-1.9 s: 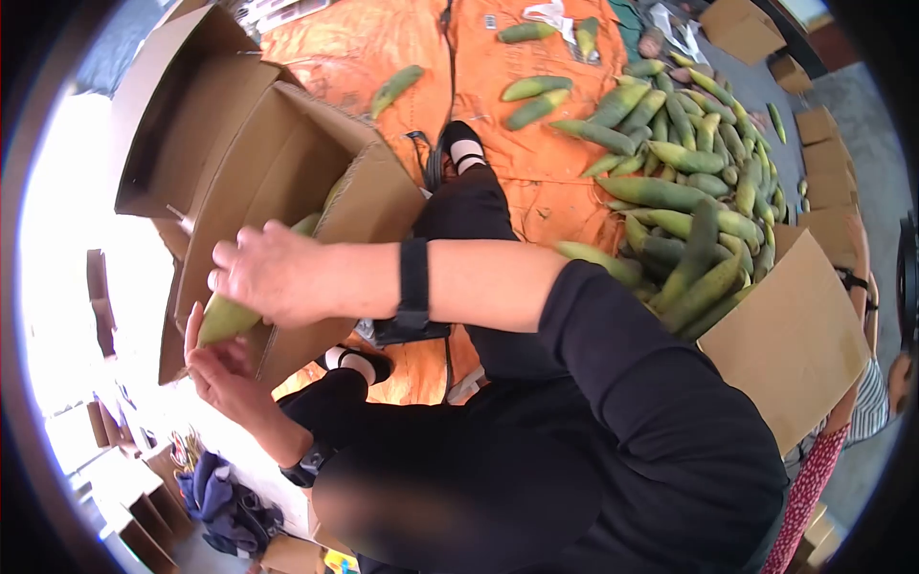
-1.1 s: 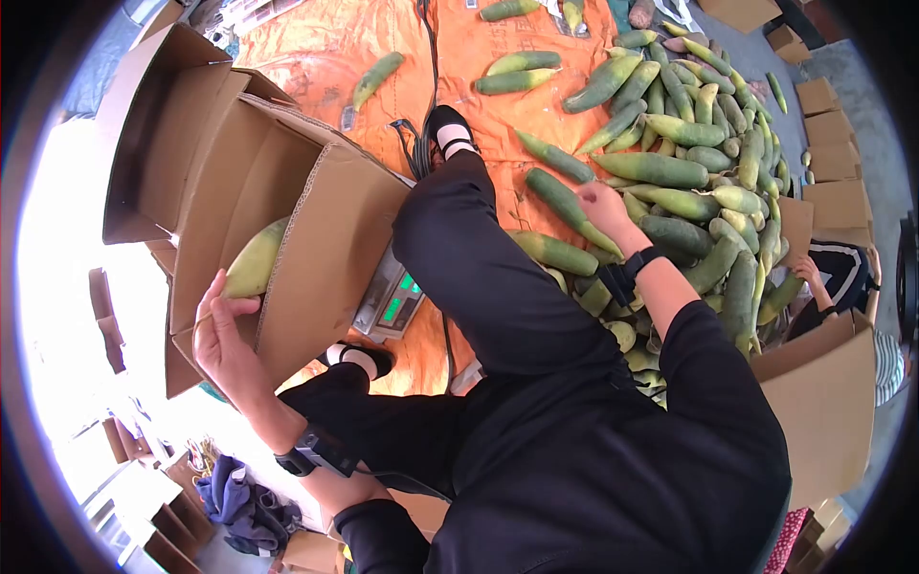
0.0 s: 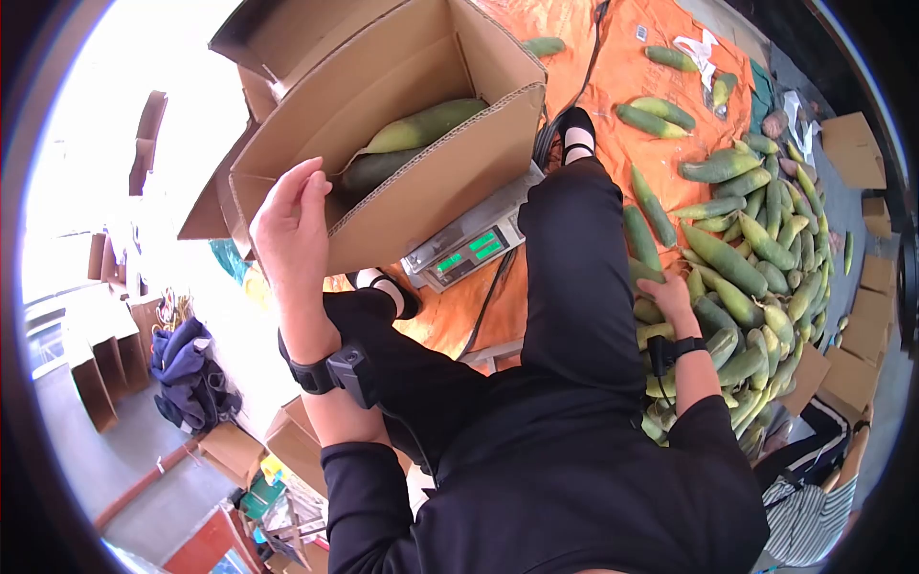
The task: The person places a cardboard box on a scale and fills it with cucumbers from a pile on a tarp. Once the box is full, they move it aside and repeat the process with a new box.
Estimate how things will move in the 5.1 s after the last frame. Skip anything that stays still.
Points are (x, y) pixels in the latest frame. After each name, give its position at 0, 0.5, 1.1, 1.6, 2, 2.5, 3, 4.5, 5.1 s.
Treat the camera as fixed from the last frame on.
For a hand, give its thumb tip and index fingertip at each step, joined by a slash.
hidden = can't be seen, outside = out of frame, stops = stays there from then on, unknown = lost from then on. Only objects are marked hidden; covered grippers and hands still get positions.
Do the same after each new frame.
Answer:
green cucumber: (646, 276) (690, 102) (415, 165) (380, 139) (383, 174) (383, 174) (383, 174) hidden hidden
green cucumber: hidden hidden hidden hidden (654, 336) (649, 313) (652, 318) (403, 67) (399, 173)
left hand: (315, 175)/(314, 162) (309, 172)/(288, 141) (370, 211)/(318, 135) (348, 189)/(305, 154) (358, 179)/(356, 158) (322, 176)/(324, 160) (327, 185)/(330, 169) (364, 195)/(277, 130) (345, 214)/(329, 199)
right hand: (641, 286)/(654, 280) (749, 162)/(756, 135) (471, 155)/(462, 78) (648, 146)/(642, 132) (675, 291)/(679, 281) (638, 349)/(638, 328) (643, 336)/(639, 329) (317, 148)/(327, 108) (492, 69)/(503, 37)

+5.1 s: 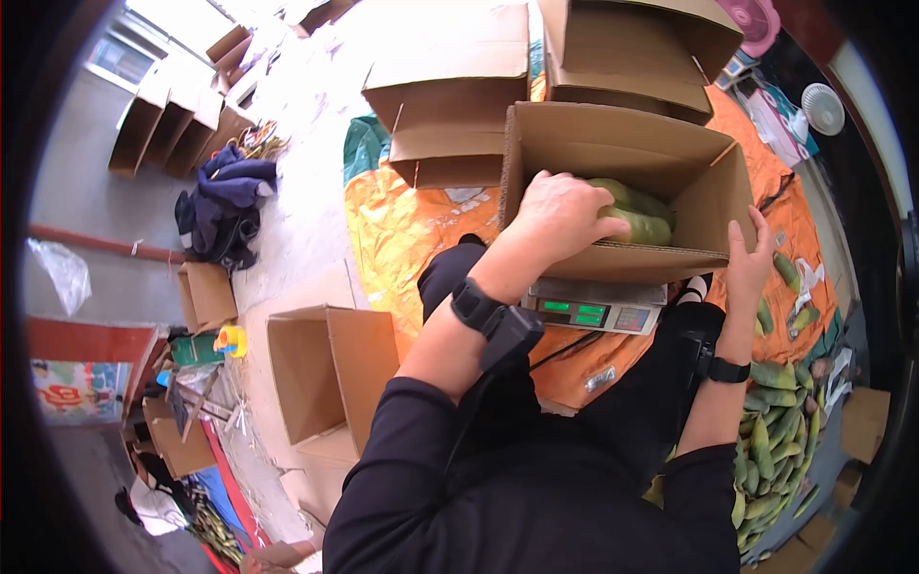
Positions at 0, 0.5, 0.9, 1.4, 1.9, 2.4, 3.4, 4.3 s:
open cardboard box: (625, 194) (625, 194) (625, 194) (625, 194) (625, 194) (625, 194) (618, 194) (280, 289)
open cardboard box: (333, 376) (333, 376) (328, 380) (322, 338) (303, 68) outside (425, 17) (425, 17)
green cucumber: (625, 225) (589, 207) stops
left hand: (616, 229)/(601, 205) (400, 230)/(372, 198) (365, 398)/(340, 382) (311, 375)/(308, 369) (253, 132)/(262, 117) outside (488, 181)/(469, 183) (223, 364)/(219, 368)
right hand: (737, 222)/(752, 208) (741, 221)/(743, 211) (741, 224)/(744, 214) (742, 229)/(744, 219) (743, 232)/(744, 224) (743, 233)/(745, 225) (732, 203)/(743, 205) (342, 244)/(348, 239)

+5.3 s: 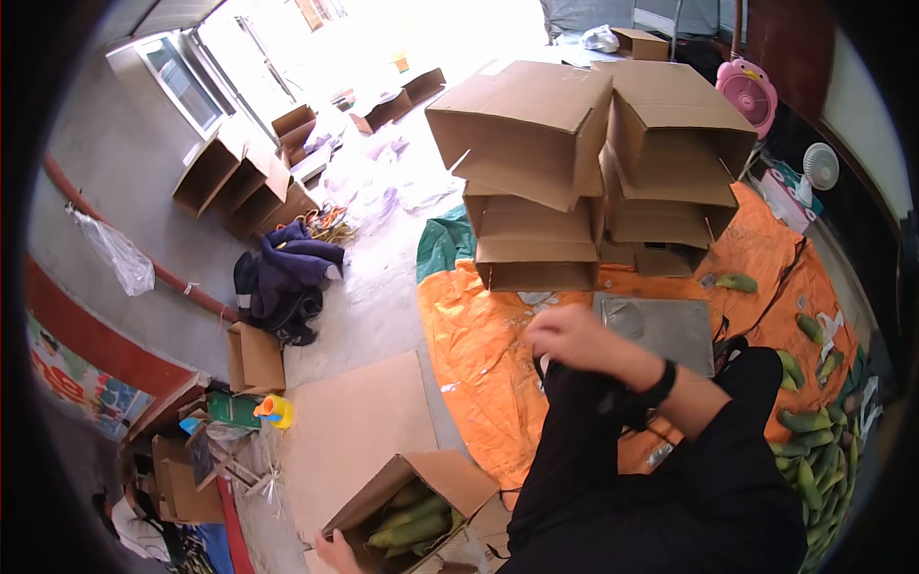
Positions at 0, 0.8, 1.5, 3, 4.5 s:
open cardboard box: (406, 514) hidden hidden hidden (410, 491)
open cardboard box: (520, 132) (539, 121) (535, 158) (685, 307) (698, 299)
left hand: (335, 530)/(328, 531) (541, 121)/(541, 136) (535, 184)/(536, 173) (679, 346)/(687, 332) (691, 345)/(687, 330)
right hand: (534, 341)/(531, 345) (673, 357)/(670, 346) (682, 358)/(679, 344) (675, 390)/(670, 384) (741, 531)/(752, 529)

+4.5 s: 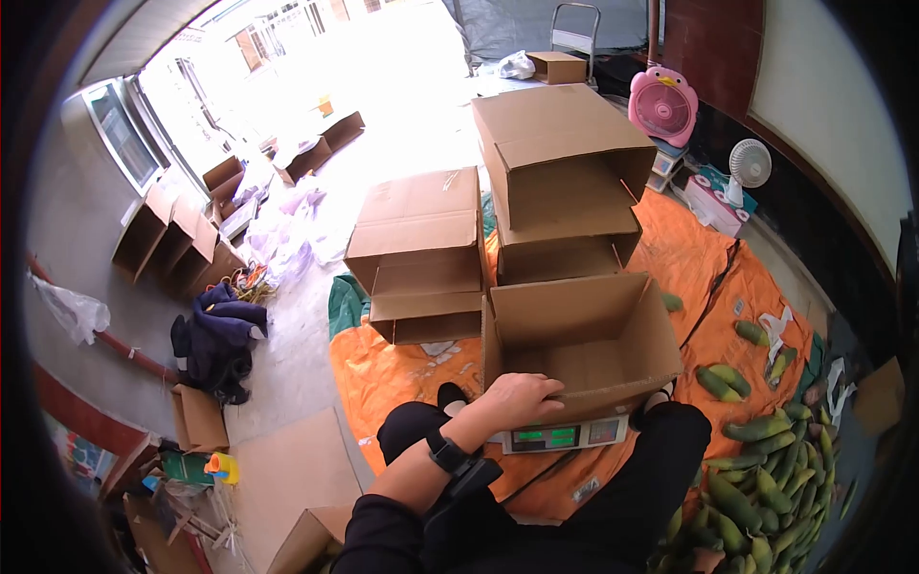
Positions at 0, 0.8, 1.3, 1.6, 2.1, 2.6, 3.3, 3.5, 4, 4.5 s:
green cucumber: hidden (748, 332) (554, 365) (560, 383) (565, 395) (576, 395) stops
green cucumber: hidden hidden hidden hidden hidden hidden hidden (686, 501) (736, 352) (606, 383)
left hand: (559, 406)/(558, 388) (561, 374)/(566, 355) (554, 352)/(550, 329) (571, 373)/(562, 350) (535, 406)/(520, 394) (554, 399)/(551, 382) (565, 386)/(568, 367) (570, 380)/(576, 360) (578, 369)/(586, 316) (562, 403)/(585, 346)
right hand: (696, 551)/(710, 547) (742, 368)/(796, 332) (570, 373)/(545, 340) (571, 387)/(551, 364) (658, 341)/(658, 315) (667, 511)/(676, 500) (651, 525)/(660, 524) (677, 507)/(672, 513) (748, 425)/(760, 399) (666, 397)/(671, 361)

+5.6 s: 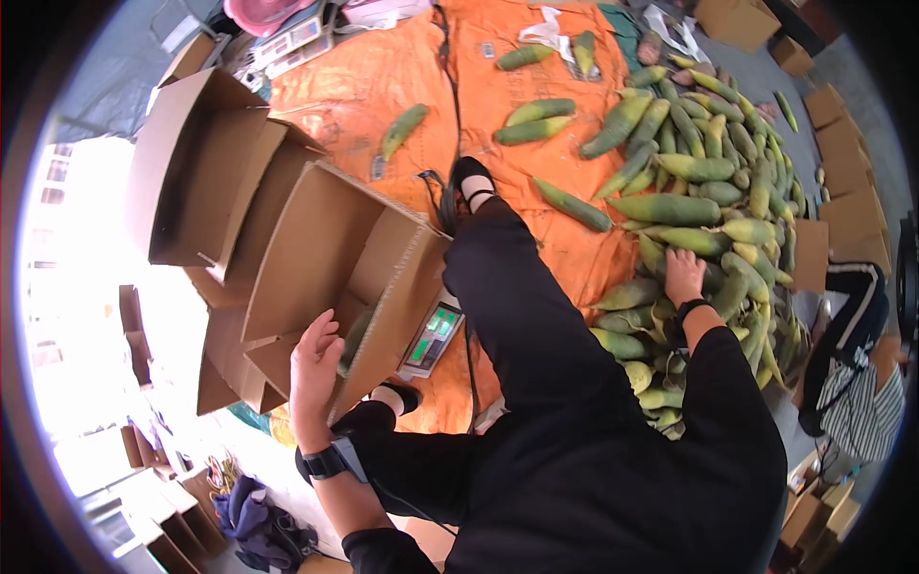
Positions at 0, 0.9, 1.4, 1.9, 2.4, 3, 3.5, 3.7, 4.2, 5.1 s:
green cucumber: (699, 276) (704, 179) (457, 260) (349, 304) (352, 277) (363, 262) stops
green cucumber: hidden hidden hidden hidden (613, 261) (624, 252) (615, 243) (616, 223) (517, 151) (303, 297)
left hand: (340, 345)/(332, 316) (426, 373)/(419, 347) (411, 409)/(346, 365) (347, 404)/(297, 366) (339, 330)/(318, 300) (353, 356)/(355, 338) (426, 365)/(425, 346) (423, 368)/(421, 347) (365, 394)/(319, 351) (308, 342)/(279, 322)
right hand: (674, 268)/(670, 256) (726, 183)/(741, 155) (453, 301)/(430, 232) (498, 217)/(487, 181) (617, 278)/(620, 270) (612, 275)/(611, 262) (602, 262)/(607, 256) (611, 234)/(617, 228) (537, 191)/(526, 137) (591, 226)/(590, 210)

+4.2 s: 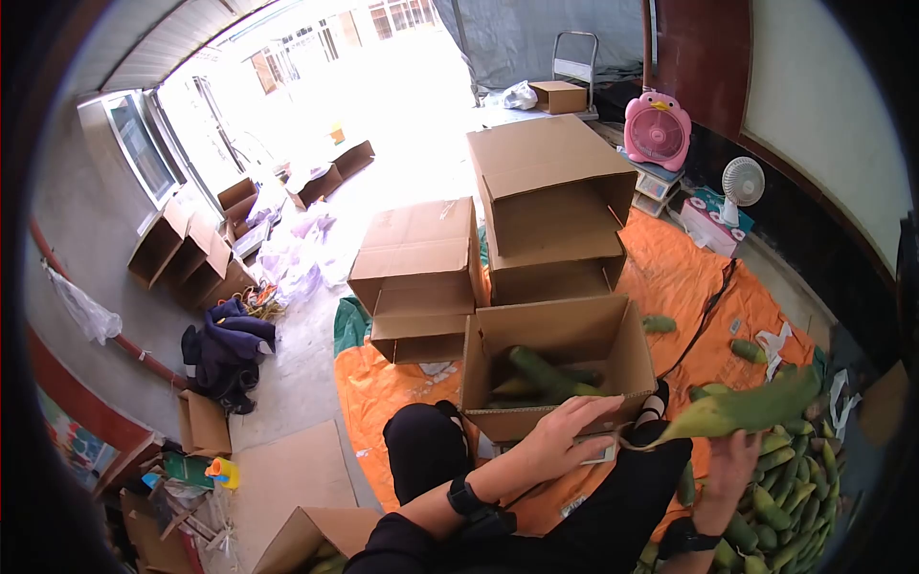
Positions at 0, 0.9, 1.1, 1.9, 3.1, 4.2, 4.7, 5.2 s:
green cucumber: (740, 409) (576, 358) (582, 368) hidden hidden hidden hidden hidden
green cucumber: hidden hidden hidden hidden (674, 417) (538, 390) stops
left hand: (605, 439)/(618, 400) (556, 379)/(544, 349) (571, 378)/(559, 355) (575, 417)/(586, 410) (564, 439)/(575, 379) (526, 387)/(530, 372) (562, 408)/(571, 398) (566, 410)/(576, 400)
right hand: (737, 431)/(748, 406) (692, 488)/(700, 479) (653, 542)/(663, 531) (643, 543)/(654, 536) (688, 432)/(699, 393) (659, 509)/(662, 505) (700, 543)/(709, 532) (717, 543)/(718, 540)

